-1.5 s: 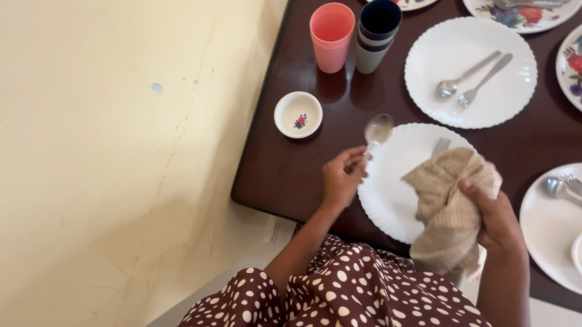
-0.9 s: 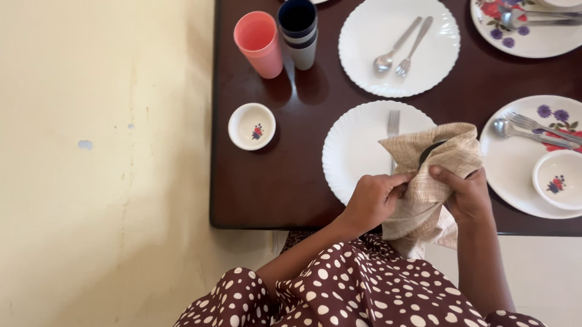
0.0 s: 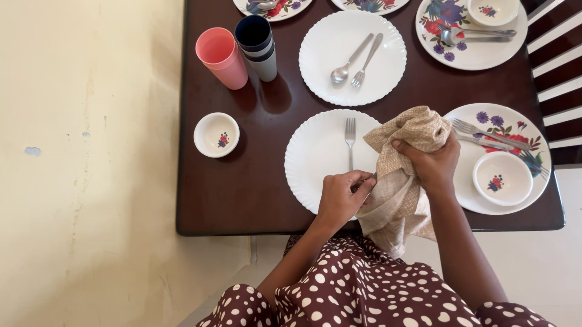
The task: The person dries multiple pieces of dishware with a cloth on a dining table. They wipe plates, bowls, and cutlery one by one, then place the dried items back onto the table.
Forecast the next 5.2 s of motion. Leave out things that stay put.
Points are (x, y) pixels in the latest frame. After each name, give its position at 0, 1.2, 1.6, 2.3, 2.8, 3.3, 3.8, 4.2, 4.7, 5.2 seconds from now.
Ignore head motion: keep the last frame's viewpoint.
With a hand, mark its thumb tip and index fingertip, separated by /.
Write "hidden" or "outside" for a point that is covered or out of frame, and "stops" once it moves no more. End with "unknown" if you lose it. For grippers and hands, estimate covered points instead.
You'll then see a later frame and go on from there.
beige cloth: (403, 174) (373, 198) (380, 205) (368, 207) (369, 206) (369, 204) (395, 208) stops
steel spoon: hidden (378, 149) (370, 159) (345, 153) (338, 145) (329, 135) (311, 130) (329, 158) (336, 156) (338, 157)
left hand: (373, 182)/(373, 180) (355, 176)/(358, 173) (339, 147)/(335, 140) (344, 122)/(336, 121) (326, 107)/(321, 111) (310, 96)/(309, 102) (298, 89)/(298, 91) (330, 123)/(326, 128) (337, 130)/(328, 129) (329, 135)/(327, 121)
right hand: (396, 143)/(413, 126) (369, 166)/(375, 152) (372, 176)/(370, 158) (356, 185)/(354, 165) (357, 187)/(356, 169) (360, 183)/(359, 168) (385, 182)/(389, 176) (386, 179)/(398, 170) (382, 180)/(391, 168) (379, 182)/(387, 170)

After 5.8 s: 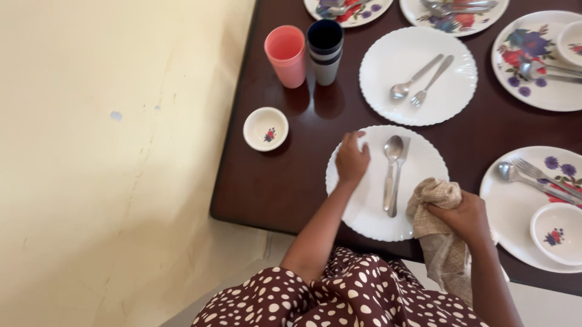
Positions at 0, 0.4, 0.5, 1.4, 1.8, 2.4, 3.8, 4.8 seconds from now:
beige cloth: (442, 234) (434, 228) (430, 226) (370, 210) (377, 195) (412, 227) (497, 205) (478, 244)
small white bowl with flower print: (266, 129) (266, 129) (269, 132) (270, 146) (330, 152) (418, 174) (441, 196) (461, 174)
left hand: (365, 145)/(362, 134) (290, 147)/(280, 134) (286, 151)/(281, 143) (270, 161)/(272, 159) (317, 178)/(319, 175) (395, 212)/(398, 177) (437, 158)/(459, 175) (460, 171)/(470, 143)
right hand: (427, 206)/(437, 196) (420, 205)/(432, 195) (416, 203)/(429, 194) (355, 195)/(359, 185) (392, 163)/(387, 150) (436, 193)/(428, 170) (455, 235)/(433, 207) (470, 208)/(458, 190)

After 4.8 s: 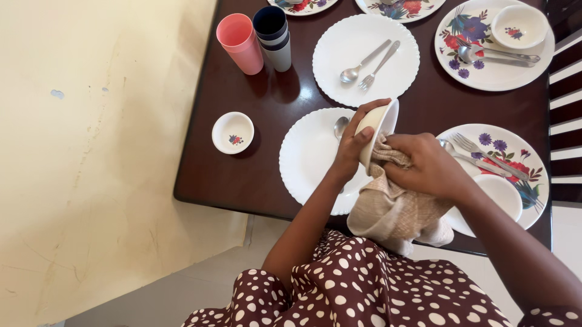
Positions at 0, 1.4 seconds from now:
beige cloth: (398, 200) (421, 167)
small white bowl with flower print: (379, 134) (354, 146)
left hand: (370, 129)/(386, 105) (350, 116)/(364, 117)
right hand: (390, 167)/(382, 152) (370, 176)/(365, 167)

